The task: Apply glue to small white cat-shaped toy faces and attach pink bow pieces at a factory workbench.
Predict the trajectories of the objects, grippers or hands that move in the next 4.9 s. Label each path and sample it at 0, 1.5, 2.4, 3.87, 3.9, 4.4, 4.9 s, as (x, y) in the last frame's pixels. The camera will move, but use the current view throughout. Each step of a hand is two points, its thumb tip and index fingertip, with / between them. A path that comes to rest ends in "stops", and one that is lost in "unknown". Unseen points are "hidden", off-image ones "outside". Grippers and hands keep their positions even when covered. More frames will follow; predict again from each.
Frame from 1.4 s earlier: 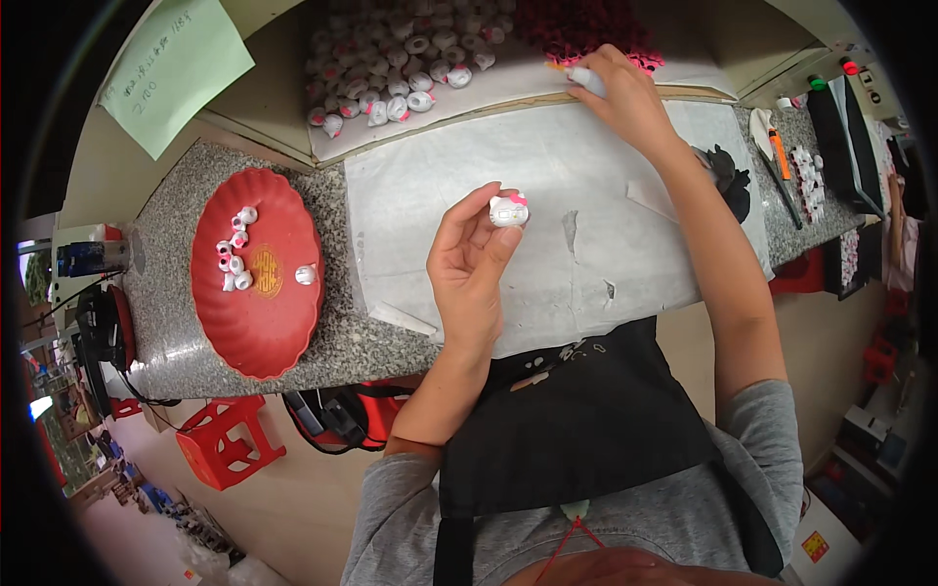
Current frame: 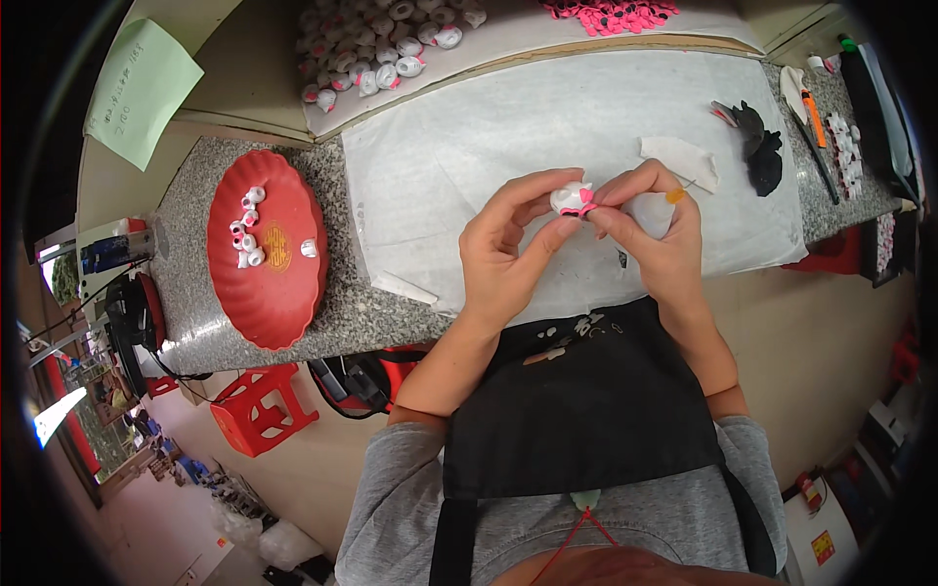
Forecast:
translucent glue bottle with orange nozzle: (655, 212) (642, 220) (643, 217) (696, 203) (697, 205) (707, 226) (666, 272)
white cat toy head: (570, 198) (584, 212) (582, 218) hidden hidden hidden (279, 178)
white cat toy head: hidden hidden hidden (504, 26) (514, 46) (549, 182) (551, 187)
pink and black bow piece: (577, 211) (580, 225) (583, 231) hidden hidden hidden hidden
left hand: (571, 222)/(568, 179) (573, 231)/(572, 195) (578, 238)/(573, 201) (491, 39)/(491, 11) (505, 59)/(503, 27) (553, 204)/(543, 161) unknown
right hand: (596, 214)/(607, 201) (593, 228)/(584, 191) (593, 238)/(584, 203) (690, 224)/(682, 178) (693, 222)/(687, 176) (689, 246)/(727, 205) (621, 298)/(687, 260)

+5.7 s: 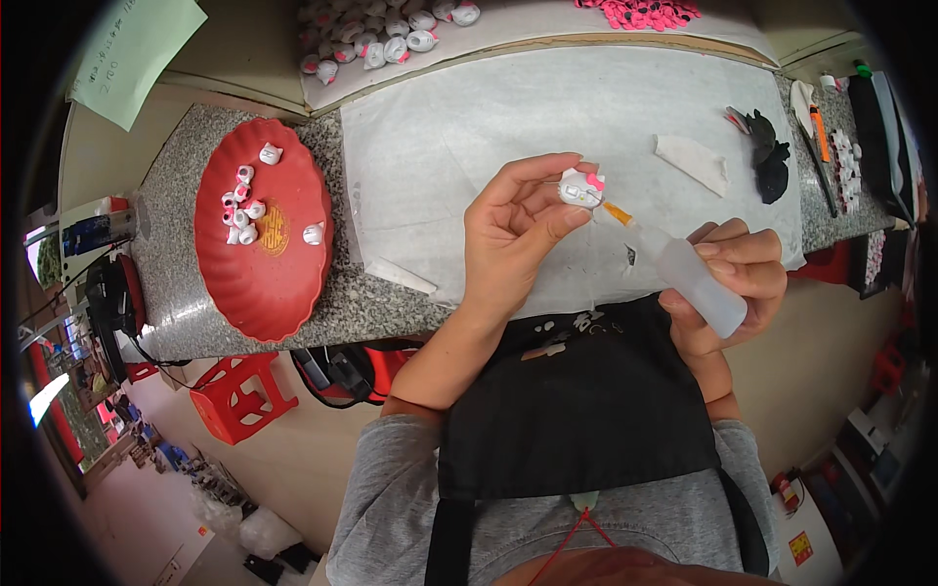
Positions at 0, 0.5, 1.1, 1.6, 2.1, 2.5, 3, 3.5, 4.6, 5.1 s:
translucent glue bottle with orange nozzle: (693, 278) (688, 278) (724, 231) (629, 31) (715, 135) (672, 194) (650, 212) (660, 214) (649, 191) (722, 202)
white cat toy head: (580, 188) (588, 193) (551, 179) (535, 170) (556, 172) (580, 183) (587, 201) (601, 209) (217, 218) (217, 218)
pink and black bow piece: hidden hidden hidden hidden (637, 129) (595, 199) (592, 218) (601, 224) hidden hidden
left hand: (584, 214)/(567, 155) (592, 221)/(582, 167) (571, 207)/(548, 149) (548, 194)/(518, 141) (564, 200)/(542, 147) (584, 206)/(579, 162) (587, 226)/(589, 181) (593, 232)/(599, 191) (440, 43)/(437, 14) (537, 124)/(537, 93)
right hand: (652, 294)/(716, 269) (640, 296)/(712, 270) (694, 236)/(740, 215) (623, 41)/(629, 19) (656, 132)/(662, 125) (619, 204)/(625, 195) (600, 229)/(602, 188) (610, 232)/(606, 191) (636, 222)/(638, 166) (719, 221)/(719, 171)

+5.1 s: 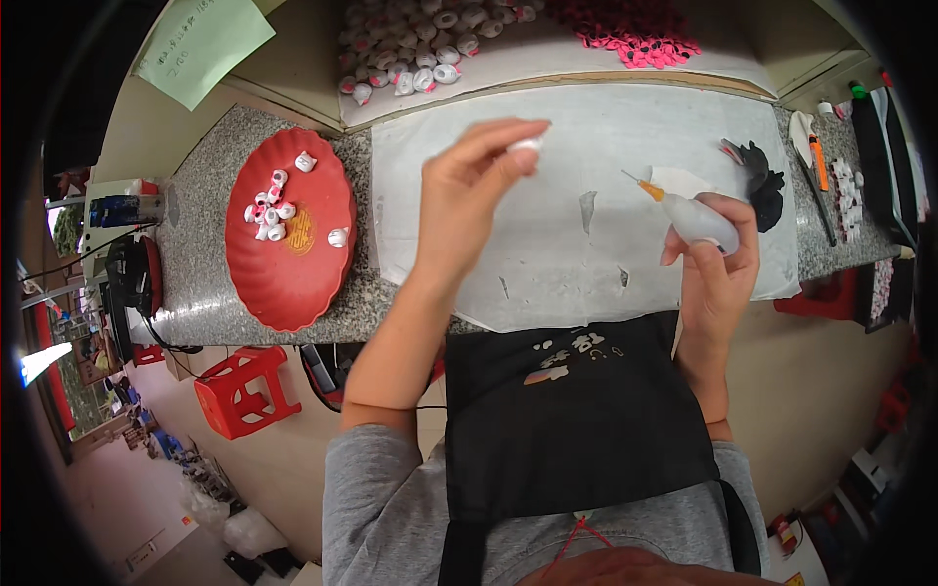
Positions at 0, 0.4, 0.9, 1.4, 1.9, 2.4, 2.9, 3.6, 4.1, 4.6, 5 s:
translucent glue bottle with orange nozzle: (699, 223) (670, 284) (643, 293) (652, 293) (655, 287) (659, 281) (611, 42) (685, 189) (660, 227) (640, 234) (641, 242)
white cat toy head: (525, 146) (550, 197) (551, 204) (555, 208) (559, 212) (554, 207) (520, 188) (541, 195) (577, 211) (569, 219) (588, 243)
pink and black bow piece: hidden hidden hidden hidden hidden hidden hidden (629, 176) (586, 231) (570, 231) (587, 255)
left hand: (532, 155)/(533, 127) (551, 218)/(538, 169) (555, 226)/(545, 178) (560, 230)/(550, 178) (569, 240)/(558, 189) (562, 230)/(550, 185) (529, 209)/(507, 168) (549, 217)/(531, 174) (574, 231)/(573, 195) (567, 239)/(562, 201) (574, 260)/(580, 229)
right hand: (695, 240)/(697, 195) (620, 306)/(689, 272) (601, 309)/(662, 282) (612, 305)/(671, 282) unknown

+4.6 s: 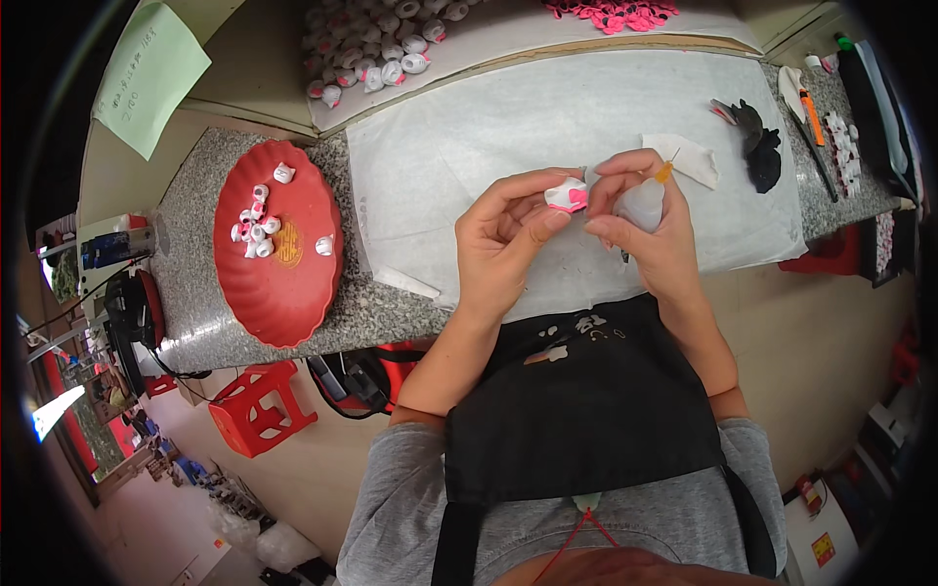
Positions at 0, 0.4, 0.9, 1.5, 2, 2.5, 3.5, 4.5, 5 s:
translucent glue bottle with orange nozzle: (642, 205) (644, 213) (648, 217) (642, 224) (622, 189) (702, 187) (670, 277) stops
white cat toy head: (566, 195) (588, 219) (591, 212) (571, 229) (233, 186) hidden hidden hidden hidden
white cat toy head: hidden hidden hidden hidden hidden (505, 121) (552, 177) (560, 183) (561, 183)
pink and black bow piece: (567, 208) (588, 232) (590, 225) hidden hidden hidden hidden hidden hidden
left hand: (565, 217)/(556, 177) (575, 238)/(578, 205) (579, 233)/(579, 194) (572, 242)/(571, 210) (393, 103)/(382, 72) (508, 127)/(510, 102) (557, 206)/(537, 148) (568, 214)/(552, 156) (566, 206)/(559, 161)
right hand: (591, 223)/(599, 175) (590, 241)/(581, 200) (599, 232)/(587, 191) (590, 244)/(578, 204) (613, 223)/(603, 160) (704, 200)/(696, 162) (630, 298)/(693, 265) (627, 292)/(687, 263) (627, 290)/(688, 260)

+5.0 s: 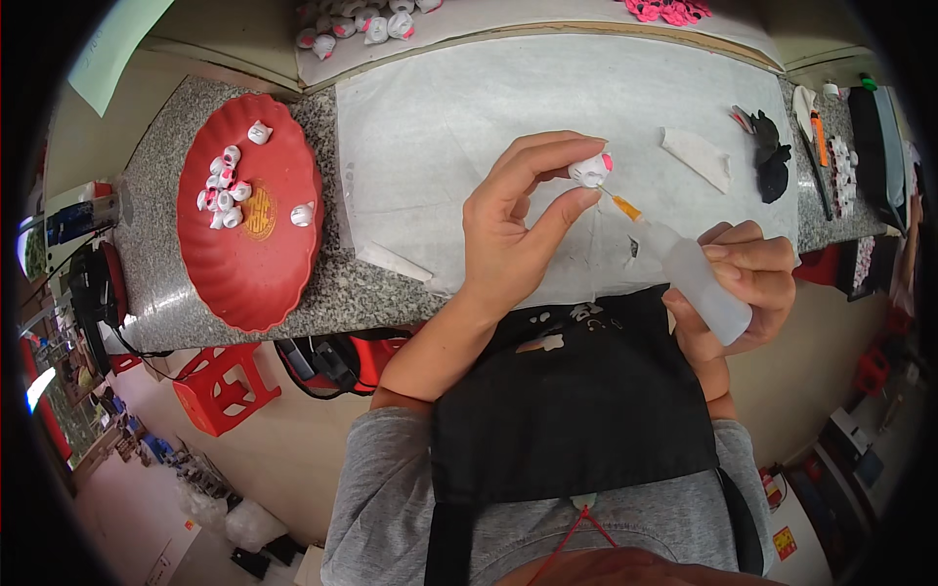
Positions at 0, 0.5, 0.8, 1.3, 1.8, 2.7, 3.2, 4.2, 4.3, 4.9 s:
translucent glue bottle with orange nozzle: (702, 283) (746, 191) outside (647, 7) (713, 203) (679, 210) (681, 219) (693, 220) (686, 214) (702, 207)
white cat toy head: (591, 170) (562, 149) (544, 142) (552, 144) (595, 165) (607, 190) (623, 208) (629, 230) (622, 227) (322, 171)
pink and black bow piece: hidden hidden hidden (596, 11) (639, 200) (610, 206) (621, 222) hidden hidden hidden
left hand: (592, 196)/(592, 146) (571, 178)/(551, 119) (553, 171)/(530, 114) (557, 171)/(535, 117) (597, 192)/(591, 142) (601, 216)/(608, 171) (606, 230)/(617, 187) (616, 240)/(628, 211) (608, 237)/(620, 209) outside
right hand: (658, 296)/(726, 275) (723, 194)/(744, 159) outside (605, 18)/(602, 1) (654, 206)/(663, 194) (623, 226)/(637, 170) (622, 232)/(626, 188) (635, 233)/(636, 188) (628, 228)/(629, 180) (687, 225)/(696, 182)

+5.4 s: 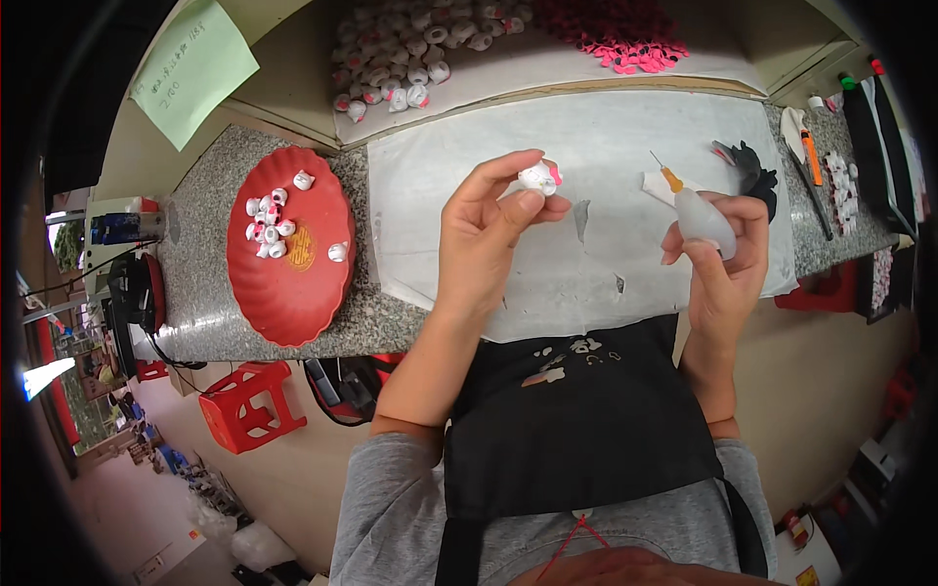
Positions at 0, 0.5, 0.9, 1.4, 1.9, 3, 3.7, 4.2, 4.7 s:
translucent glue bottle with orange nozzle: (702, 223) (669, 287) (660, 292) (665, 293) (659, 297) (663, 148) (625, 60) (652, 196) (665, 227)
white cat toy head: (539, 177) (550, 203) (553, 206) (554, 210) (555, 207) (511, 195) (517, 189) (576, 222) (582, 216)
pink and black bow piece: hidden hidden hidden hidden hidden hidden (588, 52) (595, 197) (593, 240)
left hand: (543, 198)/(537, 158) (548, 227)/(531, 176) (555, 233)/(538, 181) (553, 234)/(540, 180) (558, 233)/(544, 182) (522, 218)/(498, 173) (525, 213)/(502, 169) (579, 244)/(570, 197) (575, 235)/(575, 200)
right hand: (690, 240)/(705, 195) (623, 306)/(688, 270) (613, 315)/(673, 279) (618, 309)/(680, 281) (617, 312)/(675, 283) (651, 157)/(656, 132) (598, 72)/(596, 61) (606, 202)/(609, 192) (614, 244)/(623, 234)

